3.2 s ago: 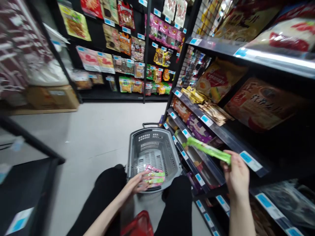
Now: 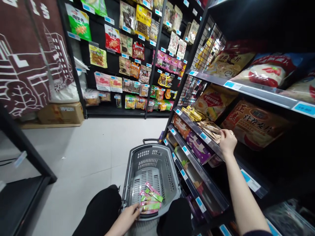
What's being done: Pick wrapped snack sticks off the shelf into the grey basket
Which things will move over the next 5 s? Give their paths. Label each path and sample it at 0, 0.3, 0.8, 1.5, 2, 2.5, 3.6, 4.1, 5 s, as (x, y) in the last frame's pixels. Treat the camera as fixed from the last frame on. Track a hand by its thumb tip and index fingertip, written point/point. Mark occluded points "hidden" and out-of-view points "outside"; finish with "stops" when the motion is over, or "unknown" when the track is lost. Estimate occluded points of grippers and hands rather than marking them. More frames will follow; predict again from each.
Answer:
beige wrapped snack stick: (213, 129) (170, 176) (154, 212) outside (153, 214) (160, 196) (147, 202) hidden hidden
beige wrapped snack stick: hidden hidden hidden hidden hidden hidden (210, 131) (157, 207) (157, 204)
left hand: (145, 207)/(140, 214) (135, 198)/(147, 189) (148, 211)/(145, 210) outside (141, 204)/(141, 206) (139, 195)/(136, 204) (142, 209)/(141, 211) (149, 205)/(146, 205) (141, 198)/(136, 210)
right hand: (221, 132)/(219, 132) (192, 173)/(190, 175) (163, 213)/(165, 216) (161, 220)/(160, 223) (172, 214)/(168, 214) (174, 193)/(173, 207) (222, 137)/(222, 139) (171, 204)/(171, 207) (173, 202)/(172, 214)

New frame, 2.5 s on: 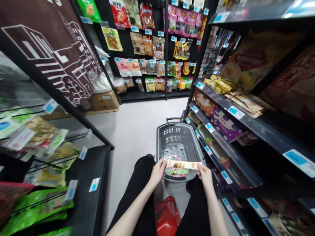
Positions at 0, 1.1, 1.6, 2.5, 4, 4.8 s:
beige wrapped snack stick: (184, 165) (173, 168) hidden hidden hidden hidden
beige wrapped snack stick: hidden (243, 100) (182, 173) (182, 170) hidden hidden
beige wrapped snack stick: hidden hidden hidden hidden (208, 128) (185, 183)
left hand: (166, 162)/(164, 168) (170, 172)/(170, 174) (174, 171)/(172, 170) (167, 165)/(165, 172) (166, 163)/(170, 158) (175, 176)/(175, 175)
right hand: (197, 164)/(197, 175) (262, 106)/(260, 110) (194, 172)/(195, 175) (196, 171)/(196, 180) (226, 132)/(223, 136) (194, 187)/(192, 182)

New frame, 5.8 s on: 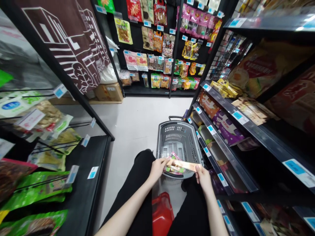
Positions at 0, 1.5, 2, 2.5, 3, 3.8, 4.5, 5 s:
beige wrapped snack stick: hidden (219, 121) (184, 169) (184, 176) (181, 194) (184, 164) hidden hidden
left hand: (167, 159)/(165, 165) (167, 156)/(174, 159) (174, 168)/(171, 156) (177, 176)/(171, 170) (189, 200)/(189, 201) (170, 158)/(166, 165) (167, 157)/(165, 165) (165, 159)/(165, 166)

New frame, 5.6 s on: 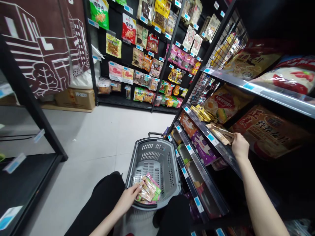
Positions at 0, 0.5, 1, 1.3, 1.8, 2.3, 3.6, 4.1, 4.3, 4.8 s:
beige wrapped snack stick: (223, 132) (164, 192) (159, 206) (159, 202) (160, 196) hidden hidden hidden hidden hidden
beige wrapped snack stick: hidden hidden hidden hidden hidden hidden (167, 195) (162, 204) (159, 208) (163, 213)
left hand: (142, 187)/(139, 194) (152, 193)/(152, 188) (151, 201)/(149, 198) (147, 197)/(150, 196) (145, 188)/(139, 198) (137, 187)/(136, 187) (143, 186)/(152, 184) (152, 207)/(148, 190) (152, 212)/(148, 200) (152, 210)/(148, 206)
right hand: (234, 137)/(233, 135) (181, 186)/(178, 189) (171, 205)/(171, 204) (178, 207)/(174, 205) (176, 197)/(172, 202) (187, 171)/(185, 175) (183, 213)/(178, 208) (179, 220)/(181, 212) (174, 223)/(175, 219) (174, 215)/(179, 213)

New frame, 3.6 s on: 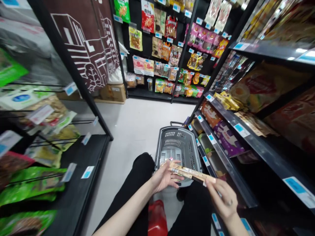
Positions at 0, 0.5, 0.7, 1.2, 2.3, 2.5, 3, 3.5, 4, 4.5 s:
beige wrapped snack stick: (192, 174) (187, 181) (184, 184) (188, 188) (187, 181) (184, 175) (173, 174) hidden hidden hidden
beige wrapped snack stick: hidden hidden hidden hidden hidden hidden hidden hidden (226, 137) (179, 180)
left hand: (171, 164)/(178, 163) (179, 181)/(175, 168) (180, 185)/(175, 176) (179, 184)/(175, 180) (177, 172)/(172, 178) (173, 167)/(170, 173) (168, 171)/(165, 175) (166, 172)/(165, 176) (170, 167)/(172, 167) (174, 176)/(173, 176)
right hand: (208, 192)/(204, 187) (204, 197)/(205, 191) (199, 198)/(199, 196) (199, 192)/(204, 191) (202, 186)/(199, 190) (198, 175)/(193, 179) (241, 135)/(239, 134) (251, 131)/(253, 132) (244, 147)/(239, 148) (185, 184)/(188, 185)

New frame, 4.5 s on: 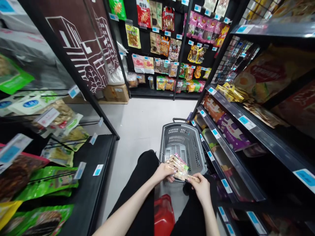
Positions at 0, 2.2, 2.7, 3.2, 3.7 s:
beige wrapped snack stick: hidden hidden (254, 107) (223, 119) (175, 154)

